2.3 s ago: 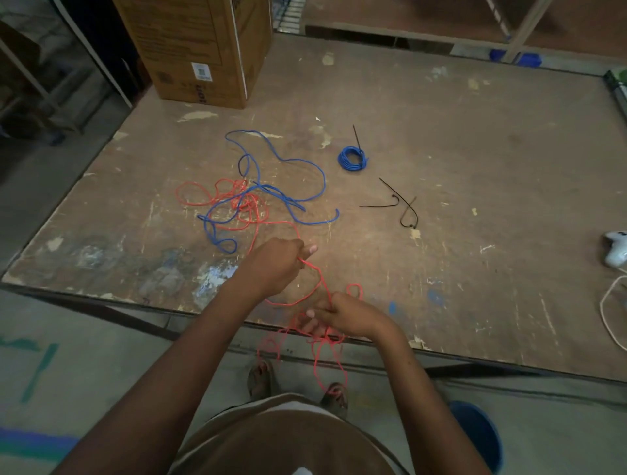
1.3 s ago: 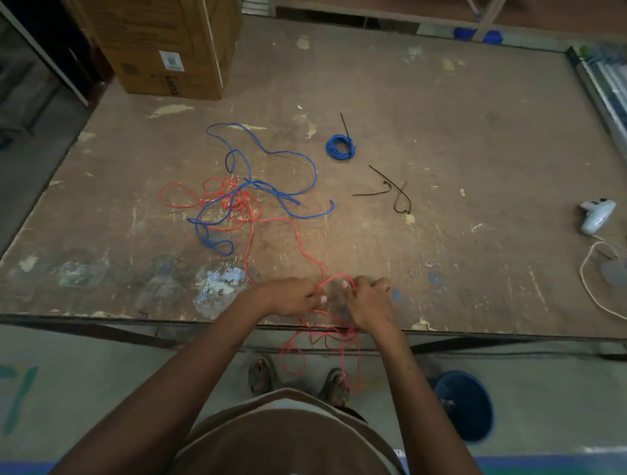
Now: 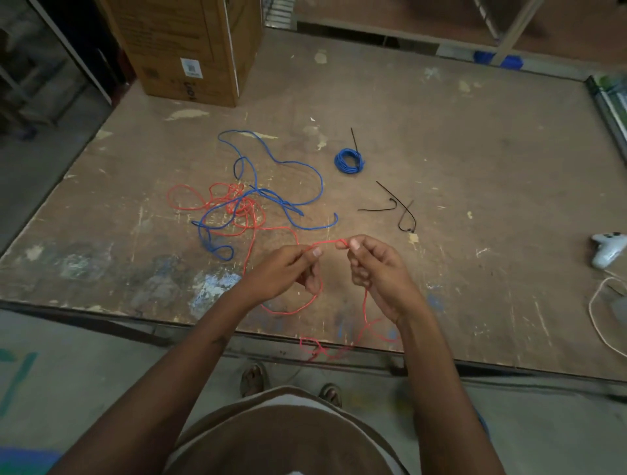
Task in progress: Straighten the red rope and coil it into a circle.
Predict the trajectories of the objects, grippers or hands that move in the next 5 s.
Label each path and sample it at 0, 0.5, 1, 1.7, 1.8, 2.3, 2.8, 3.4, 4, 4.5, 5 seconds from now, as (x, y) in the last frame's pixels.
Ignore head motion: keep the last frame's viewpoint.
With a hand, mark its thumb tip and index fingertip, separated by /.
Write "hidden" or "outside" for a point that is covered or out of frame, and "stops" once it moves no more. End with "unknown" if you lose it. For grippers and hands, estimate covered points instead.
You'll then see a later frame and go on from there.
red rope: (343, 244) (344, 201) (333, 197) (358, 232) (359, 230) (366, 211) (368, 222) (341, 223) (377, 205) (353, 182) (332, 204)
left hand: (317, 247)/(316, 269) (294, 211)/(316, 209) (328, 198)/(350, 210) (338, 218)/(351, 221) (340, 222)/(353, 235) (352, 227)/(384, 227) (362, 246)/(385, 243) (338, 165)/(362, 154) (349, 210)/(363, 229) (351, 185)/(372, 205) (328, 170)/(343, 162)
right hand: (352, 239)/(339, 243) (353, 217)/(343, 203) (323, 227)/(310, 226) (375, 240)/(360, 242) (378, 229)/(361, 230) (386, 174)/(377, 208) (398, 176)/(392, 176) (338, 257)/(319, 260) (410, 195)/(393, 203) (347, 228)/(332, 236) (323, 285)/(305, 279)

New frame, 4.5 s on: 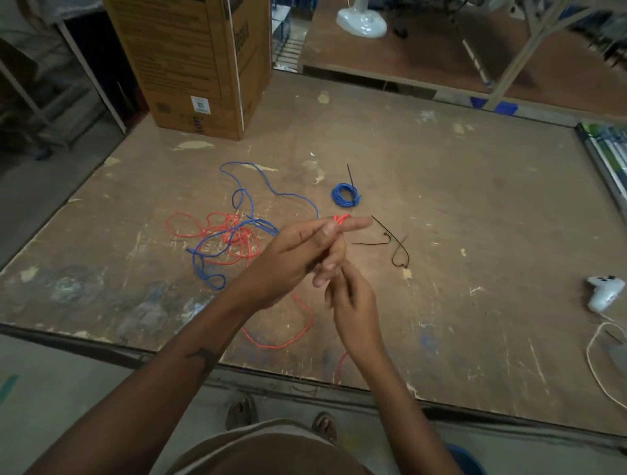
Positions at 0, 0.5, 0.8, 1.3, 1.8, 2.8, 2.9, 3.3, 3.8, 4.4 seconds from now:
red rope: (341, 221) (320, 241) (327, 220) (350, 275) (322, 208) (347, 219) (342, 223) (332, 226) (337, 214) (342, 188)
left hand: (336, 226)/(358, 245) (317, 208)/(333, 201) (331, 230)/(337, 212) (345, 268)/(360, 297) (303, 177)/(345, 186) (330, 195)/(348, 232) (333, 191)/(330, 239) (310, 191)/(321, 220) (324, 186)/(356, 214) (340, 193)/(360, 209)
right hand: (334, 265)/(320, 272) (308, 321)/(290, 315) (333, 293)/(318, 301) (374, 240)/(368, 252) (327, 290)/(318, 318) (364, 264)/(349, 281) (347, 265)/(329, 288) (355, 275)/(341, 273) (331, 274)/(330, 274) (294, 297)/(281, 290)

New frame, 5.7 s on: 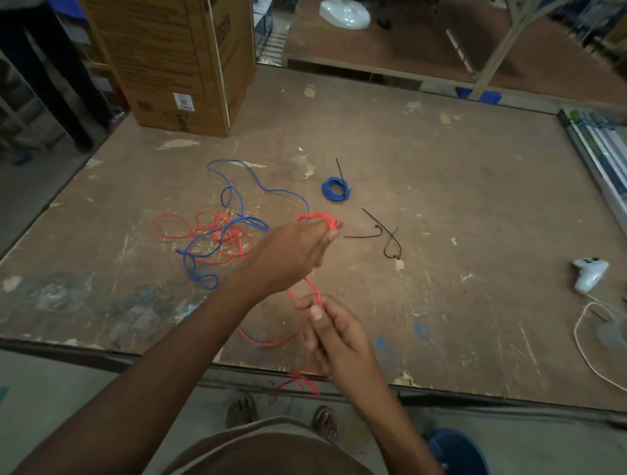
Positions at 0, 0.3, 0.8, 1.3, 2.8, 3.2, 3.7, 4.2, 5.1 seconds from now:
red rope: (325, 220) (337, 269) (336, 217) (320, 230) (298, 181) (315, 211) (341, 258) (325, 203) (293, 262)
left hand: (331, 227)/(333, 229) (328, 256)/(335, 288) (326, 206)/(366, 234) (320, 239)/(327, 225) (287, 168)/(322, 182) (321, 222)/(320, 215) (334, 237)/(340, 276) (328, 208)/(347, 206) (310, 276)/(295, 276)
right hand: (315, 303)/(296, 304) (367, 256)/(356, 258) (327, 288)/(316, 303) (312, 301)/(307, 301) (309, 289)/(291, 280) (316, 283)/(299, 298) (361, 239)/(345, 252) (307, 288)/(290, 314) (391, 253)/(356, 282)

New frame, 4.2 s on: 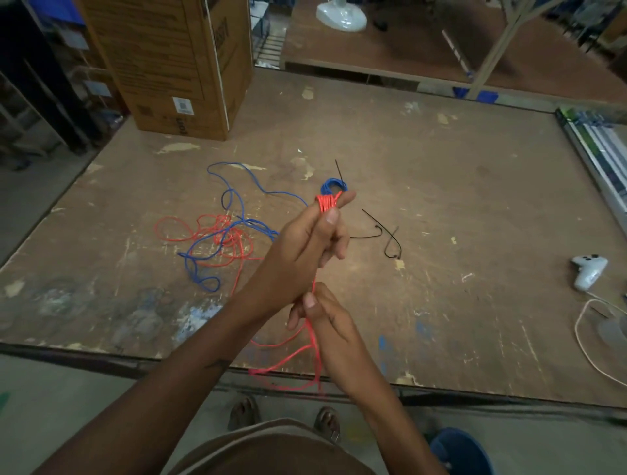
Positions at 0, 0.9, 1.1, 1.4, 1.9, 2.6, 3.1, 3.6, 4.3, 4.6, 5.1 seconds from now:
red rope: (326, 204) (296, 263) (270, 281) (290, 264) (306, 265) (314, 272) (315, 207) (319, 222) (303, 241) (292, 239) (280, 218)
left hand: (329, 209)/(347, 206) (312, 276)/(297, 277) (289, 292)/(269, 294) (311, 269)/(298, 286) (320, 264)/(306, 289) (320, 274)/(318, 293) (297, 198)/(326, 206) (322, 226)/(331, 226) (320, 252)/(306, 259) (312, 256)/(297, 257) (299, 235)/(290, 235)
right hand: (310, 289)/(293, 315) (392, 252)/(358, 282) (395, 243)/(380, 280) (344, 271)/(335, 248) (335, 254)/(326, 259) (339, 243)/(334, 248) (310, 262)/(301, 282) (304, 272)/(308, 307) (340, 278)/(327, 252) (316, 261)/(313, 256) (310, 260)/(298, 274)

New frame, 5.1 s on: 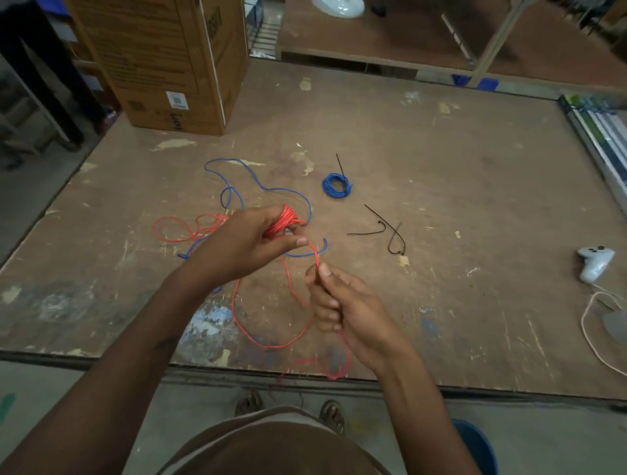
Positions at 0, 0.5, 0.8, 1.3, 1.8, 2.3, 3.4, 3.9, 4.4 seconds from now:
red rope: (284, 220) (303, 251) (316, 232) (304, 182) (316, 249) (318, 222) (308, 192) (334, 258) (314, 209)
left hand: (304, 237)/(294, 237) (312, 258)/(305, 271) (312, 233)/(328, 256) (311, 188)/(329, 175) (311, 230)/(319, 258) (312, 219)/(345, 225) (309, 199)/(327, 208) (323, 240)/(349, 269) (309, 209)/(329, 233)
right hand: (316, 264)/(304, 279) (343, 229)/(332, 233) (336, 248)/(316, 240) (306, 261)/(301, 289) (337, 256)/(326, 267) (322, 268)/(314, 280) (301, 297)/(282, 303) (374, 209)/(371, 219) (292, 314)/(279, 315)

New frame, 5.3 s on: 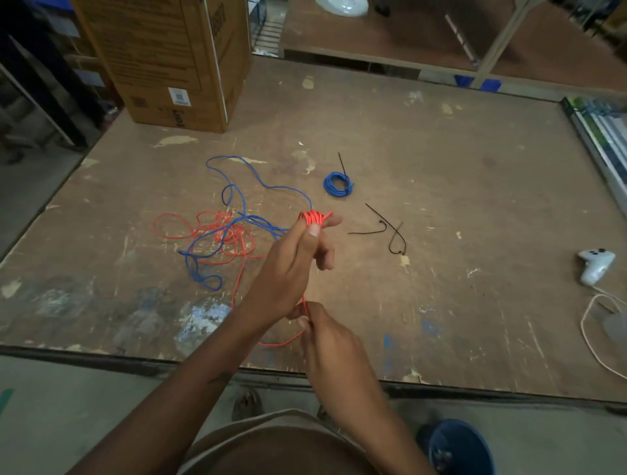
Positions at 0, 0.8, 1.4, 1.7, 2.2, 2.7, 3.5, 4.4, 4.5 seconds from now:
red rope: (313, 217) (329, 246) (321, 263) (314, 269) (341, 252) (353, 255) (361, 254) (361, 266) (363, 267)
left hand: (312, 224)/(335, 231) (320, 218)/(324, 265) (319, 241)/(350, 265) (311, 261)/(341, 271) (318, 237)/(328, 231) (329, 256)/(337, 257) (333, 262)/(343, 257) (349, 297)/(346, 253) (350, 292)/(348, 259)
right hand: (302, 319)/(291, 311) (343, 259)/(332, 235) (327, 266)/(326, 250) (318, 273)/(316, 244) (352, 247)/(352, 224) (359, 253)/(354, 240) (370, 253)/(370, 238) (357, 268)/(350, 261) (355, 269)/(351, 260)

